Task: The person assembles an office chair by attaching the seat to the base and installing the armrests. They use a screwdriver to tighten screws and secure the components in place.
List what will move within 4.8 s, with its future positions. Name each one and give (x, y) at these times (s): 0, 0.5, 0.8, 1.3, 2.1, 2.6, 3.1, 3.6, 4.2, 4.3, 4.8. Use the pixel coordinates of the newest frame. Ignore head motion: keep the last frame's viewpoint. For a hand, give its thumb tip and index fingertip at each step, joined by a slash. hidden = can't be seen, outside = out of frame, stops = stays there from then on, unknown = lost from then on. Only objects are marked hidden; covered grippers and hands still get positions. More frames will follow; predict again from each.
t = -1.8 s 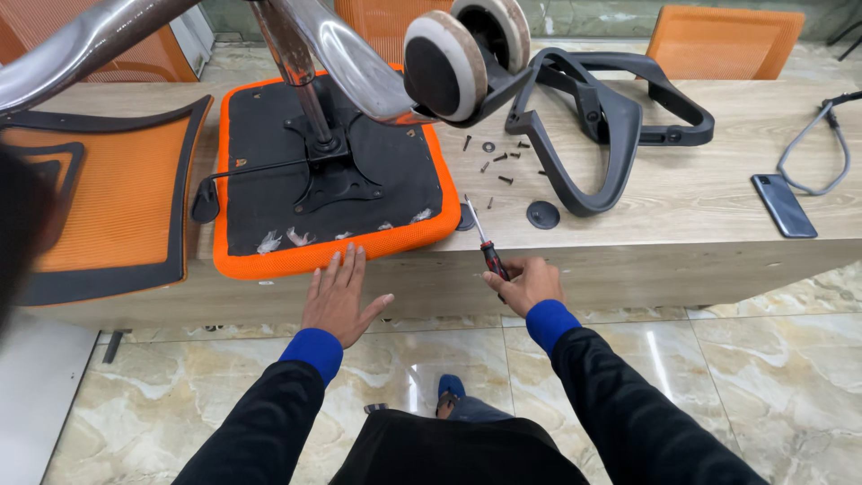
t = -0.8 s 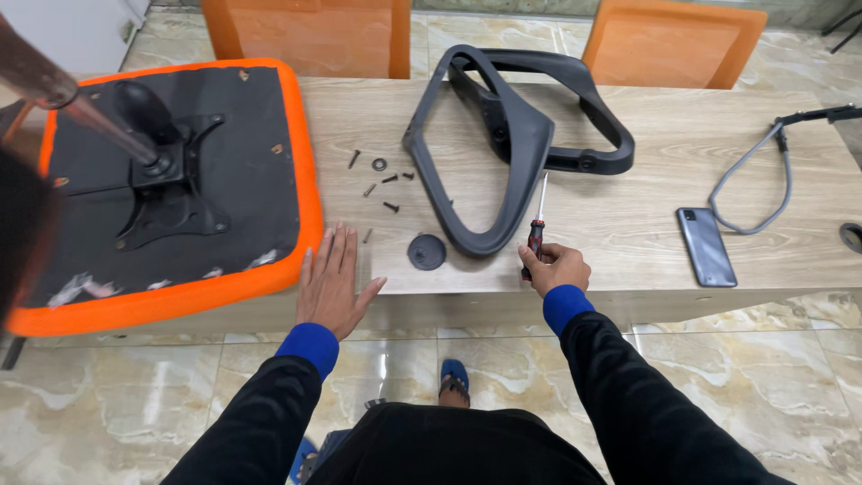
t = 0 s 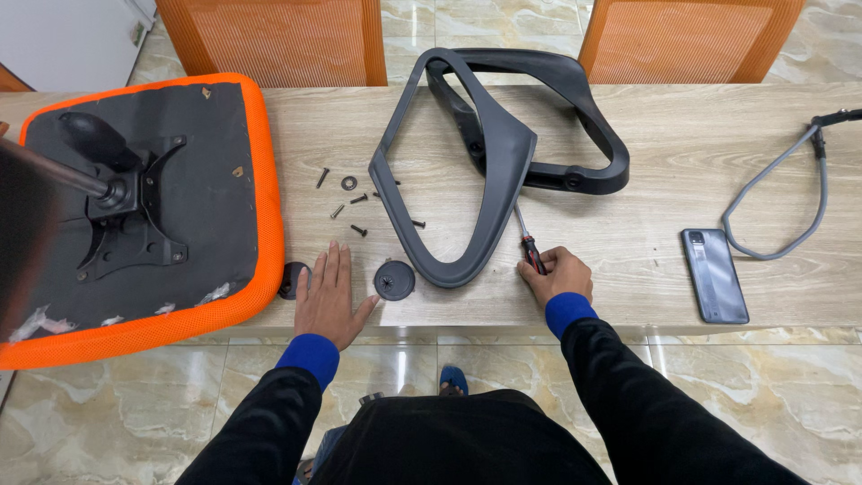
red and black screwdriver: (529, 247) (531, 245) (524, 250) (510, 259) stops
orange chair seat with chrome base: (135, 216) (135, 216) (135, 216) (148, 213) (172, 227) (170, 234) (175, 234) (189, 225) (205, 213) stops
left hand: (375, 297)/(344, 247) (350, 299)/(318, 252) (324, 306)/(297, 262) (248, 310)/(233, 308) (227, 317)/(237, 342) (235, 317)/(221, 351) (239, 322)/(217, 354) (228, 331)/(210, 353) (187, 341)/(169, 348) (175, 344)/(158, 349) (116, 357)/(86, 349)
right hand: (519, 267)/(541, 267) (529, 249)/(558, 228) (485, 230)/(491, 220) (379, 228)/(387, 227) (295, 208)/(317, 198) (258, 181)/(287, 192) (259, 192)/(294, 195) (281, 200)/(313, 204) (296, 220)/(331, 233) (293, 226)/(325, 242) (281, 258)/(308, 275)

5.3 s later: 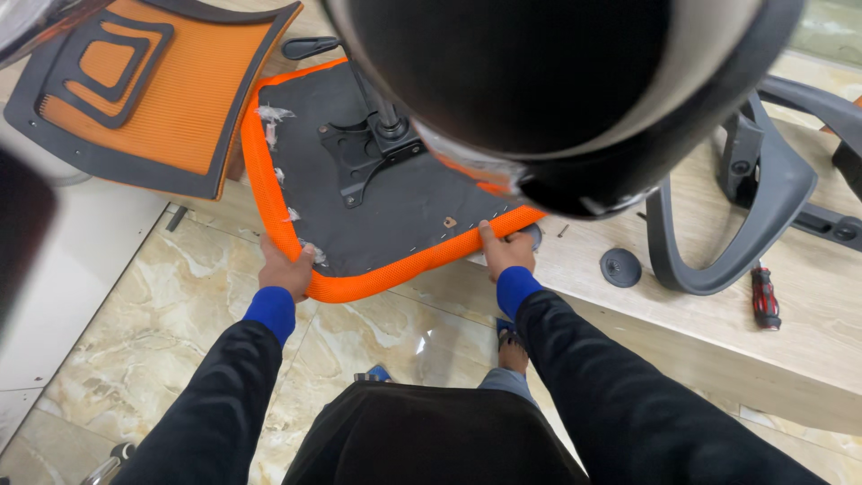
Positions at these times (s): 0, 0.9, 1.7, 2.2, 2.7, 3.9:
orange chair seat with chrome base: (397, 159) (394, 161) (389, 160) (392, 171) (390, 168) (399, 177)
black plastic armrest: (727, 189) (727, 189) (727, 189) (727, 189) (727, 189) (703, 173)
left hand: (311, 254)/(264, 238) (347, 275)/(348, 282) (285, 255)/(255, 245) (316, 263)/(312, 259) (363, 288)/(353, 290) (577, 207)/(543, 198)
right hand: (484, 226)/(500, 242) (523, 182)/(536, 185) (491, 245)/(499, 255) (487, 267)/(496, 276) (488, 268)/(492, 282) (754, 194)/(779, 190)

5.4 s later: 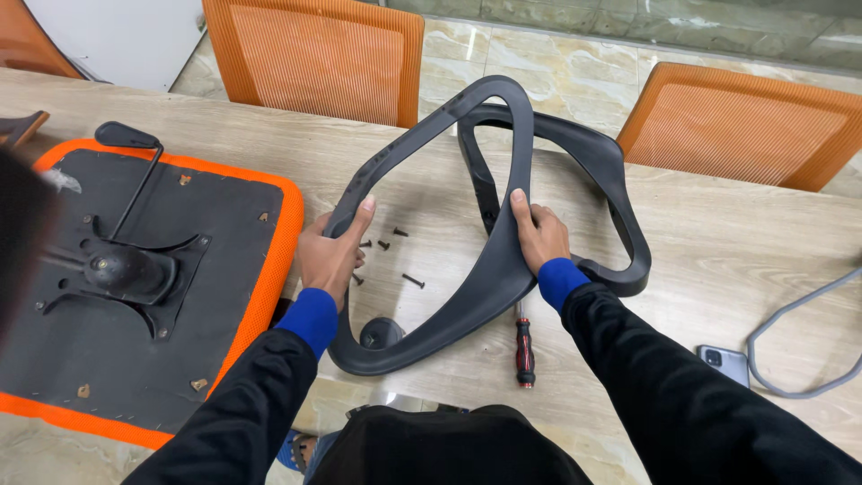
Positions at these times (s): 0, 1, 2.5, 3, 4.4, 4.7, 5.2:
black plastic armrest: (434, 229) (372, 380) (190, 403) (175, 387) (165, 384) stops
left hand: (374, 201)/(356, 220) (301, 383)/(276, 391) (137, 409)/(114, 400) (137, 397)/(105, 394) (133, 402)/(83, 386) (119, 394)/(66, 376) (128, 404)/(73, 382)
right hand: (518, 192)/(521, 222) (469, 329)/(480, 330) (260, 380)/(305, 362) (246, 369)/(293, 353) (257, 353)/(304, 333) (249, 363)/(295, 335) (261, 359)/(300, 332)

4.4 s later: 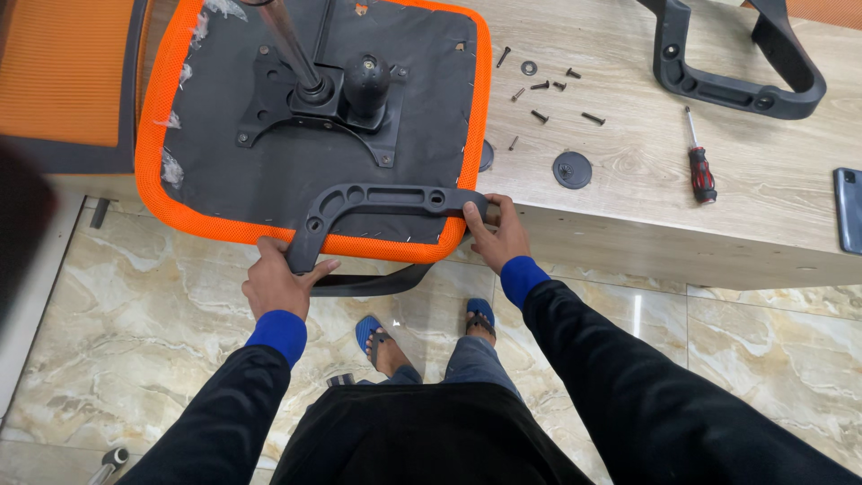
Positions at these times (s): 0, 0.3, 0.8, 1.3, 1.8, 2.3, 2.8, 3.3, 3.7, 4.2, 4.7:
black plastic armrest: (385, 237) (383, 237) (385, 236) (379, 235) (371, 244) (368, 242) (369, 238) (362, 243) (362, 242) (372, 243) (355, 243)
long black screw: (593, 119) (593, 119) (593, 119) (593, 119) (593, 119) (593, 119) (593, 119) (593, 119) (595, 148) (561, 166) (477, 208)
left hand: (337, 265)/(284, 252) (333, 253)/(279, 237) (339, 262)/(284, 243) (348, 250)/(298, 213) (429, 251)/(420, 197) (442, 250)/(412, 198) (450, 231)/(404, 198) (430, 240)/(383, 207) (432, 242)/(381, 205) (429, 256)/(400, 202) (404, 238)/(404, 190)
right hand: (466, 206)/(485, 198) (460, 216)/(480, 199) (464, 215)/(484, 197) (465, 218)/(486, 196) (464, 217)/(483, 197) (478, 213)/(488, 202) (556, 171)/(572, 161) (564, 162)/(579, 141) (568, 166)/(574, 161) (503, 180)/(503, 180) (450, 216)/(444, 206)

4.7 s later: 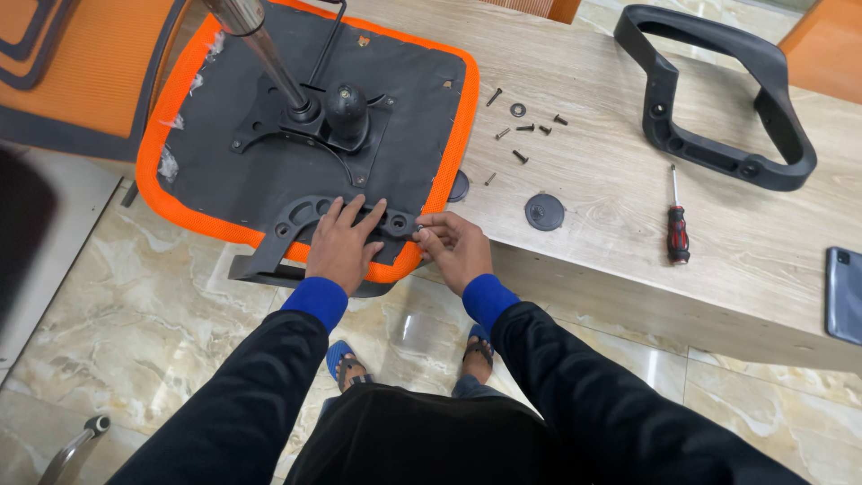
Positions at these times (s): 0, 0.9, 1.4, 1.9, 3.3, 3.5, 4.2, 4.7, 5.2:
long black screw: (423, 228) (393, 224) (387, 223) hidden hidden hidden hidden hidden hidden
left hand: (379, 247)/(383, 201) (385, 236)/(395, 204) (384, 235)/(396, 203) (385, 234)/(395, 204) (396, 251)/(394, 203) (396, 243)/(398, 205) (404, 254)/(406, 210) (416, 259)/(408, 213) (444, 238)/(381, 201)
right hand: (421, 231)/(418, 220) (412, 232)/(412, 224) (406, 222)/(409, 221) (403, 219)/(408, 219) (414, 221)/(421, 222) (413, 225)/(421, 224) (412, 225)/(420, 226) (416, 231)/(418, 226) (540, 219)/(566, 187)

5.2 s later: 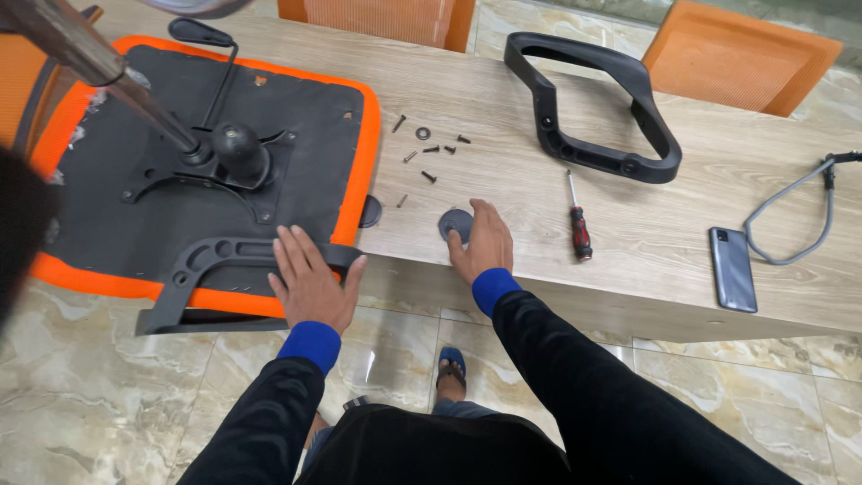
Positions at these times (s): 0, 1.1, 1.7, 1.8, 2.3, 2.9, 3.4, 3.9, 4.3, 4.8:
red and black screwdriver: (578, 220) (515, 207) (344, 229) (349, 225) (275, 254) (293, 228) (305, 217) (282, 224) (266, 238) (248, 247)
black plastic armrest: (246, 283) (255, 283) (253, 287) (249, 288) (242, 292) (247, 295) (249, 293) (250, 295) stops
left hand: (363, 259)/(295, 229) (316, 255)/(291, 234) (312, 255)/(303, 238) (311, 254)/(304, 237) (320, 254)/(318, 242) (324, 256)/(324, 241) (323, 260)/(321, 243) (327, 258)/(320, 239) (327, 256)/(324, 246) (331, 265)/(330, 249)
right hand: (455, 232)/(475, 199) (504, 223)/(513, 210) (354, 224)/(382, 197) (362, 221)/(389, 195) (325, 244)/(348, 207) (330, 231)/(342, 193) (335, 222)/(347, 182) (326, 228)/(341, 191) (314, 236)/(325, 197) (301, 243)/(291, 193)

